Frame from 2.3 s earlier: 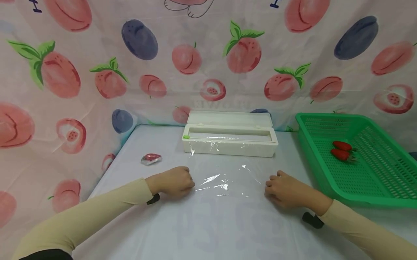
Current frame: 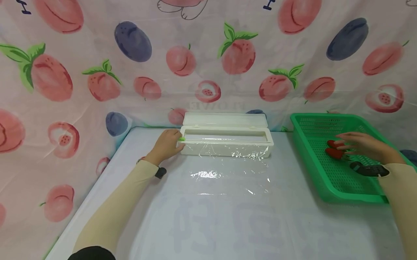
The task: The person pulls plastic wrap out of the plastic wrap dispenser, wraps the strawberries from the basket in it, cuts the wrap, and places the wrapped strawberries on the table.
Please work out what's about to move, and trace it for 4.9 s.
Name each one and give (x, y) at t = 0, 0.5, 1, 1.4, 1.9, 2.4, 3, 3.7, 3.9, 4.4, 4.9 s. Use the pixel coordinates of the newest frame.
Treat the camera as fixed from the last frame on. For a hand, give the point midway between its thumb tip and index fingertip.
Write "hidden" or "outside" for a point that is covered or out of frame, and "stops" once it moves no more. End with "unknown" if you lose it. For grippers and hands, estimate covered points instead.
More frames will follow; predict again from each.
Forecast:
red strawberry: (335, 153) (335, 153) (331, 154) (330, 156) (328, 157) (329, 153) (333, 143) (330, 134) (329, 130) (300, 135) (264, 148)
right hand: (337, 136) (338, 142) (334, 149) (331, 152) (328, 154) (330, 151) (336, 141) unknown

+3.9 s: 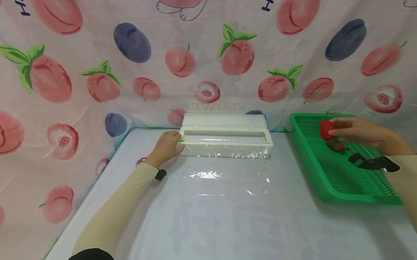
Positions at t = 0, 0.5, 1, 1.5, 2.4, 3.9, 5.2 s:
red strawberry: (327, 130) (299, 136) (264, 149) (239, 168) (226, 180) (225, 178) (226, 176)
left hand: (183, 142) (183, 142) (183, 142) (183, 142) (183, 142) (183, 142) (193, 183)
right hand: (328, 129) (299, 135) (264, 148) (240, 165) (227, 178) (227, 174) (266, 185)

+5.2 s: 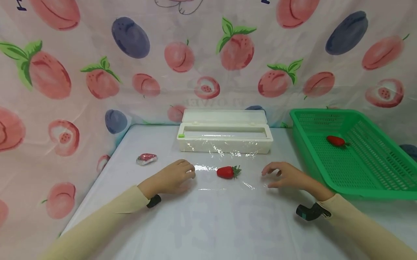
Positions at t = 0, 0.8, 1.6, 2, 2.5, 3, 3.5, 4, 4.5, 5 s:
clear plastic wrap sheet: (227, 172) (226, 172) (225, 166) (226, 166) (226, 166) stops
left hand: (193, 179) (185, 185) (183, 168) (185, 169) (186, 169) (185, 167) (186, 169) (203, 167) (223, 169) (222, 167)
right hand: (266, 181) (270, 187) (268, 174) (266, 172) (265, 173) (265, 169) (263, 171) (250, 166) (230, 167) (230, 169)

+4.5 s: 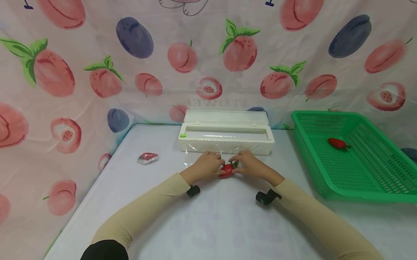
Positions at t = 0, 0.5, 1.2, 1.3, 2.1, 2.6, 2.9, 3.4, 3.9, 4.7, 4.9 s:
red strawberry: (227, 170) (226, 171) (227, 171) (227, 171) (226, 167) (228, 162) (227, 161) stops
clear plastic wrap sheet: (227, 163) (226, 163) (227, 162) (227, 162) (226, 158) (228, 155) (227, 154) (227, 152) (228, 150) (225, 155) (226, 156)
left hand: (225, 169) (223, 168) (225, 172) (224, 172) (225, 166) (226, 160) (225, 161) (226, 159) stops

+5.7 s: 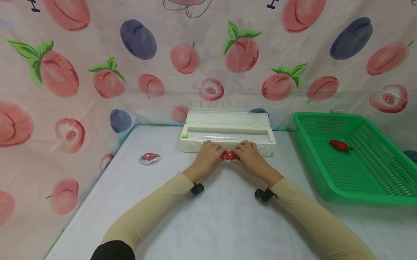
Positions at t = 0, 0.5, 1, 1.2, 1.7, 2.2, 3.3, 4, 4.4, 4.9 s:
clear plastic wrap sheet: (229, 151) (227, 151) (226, 151) (225, 151) (199, 158) stops
left hand: (225, 155) (224, 153) (225, 152) (225, 153) (216, 157) (188, 137) stops
right hand: (232, 157) (230, 155) (232, 157) (231, 156) (232, 160) (214, 147) (185, 144) (188, 142) (188, 139) (190, 136)

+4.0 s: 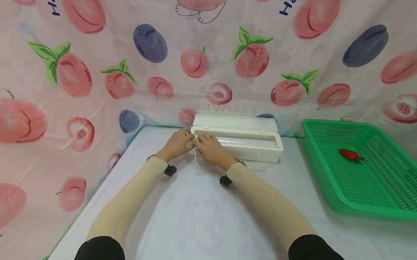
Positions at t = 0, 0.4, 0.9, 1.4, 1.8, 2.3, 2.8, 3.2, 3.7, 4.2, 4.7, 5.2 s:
green slide cutter: (195, 138) hidden hidden hidden hidden (216, 141) (232, 142) (243, 143) (255, 144) (264, 146) (278, 147) (279, 146)
right hand: (195, 144) (195, 142) (197, 139) (203, 141) (208, 141) (217, 142) (231, 143) (241, 144) (254, 145) (264, 145) (277, 146) (273, 145)

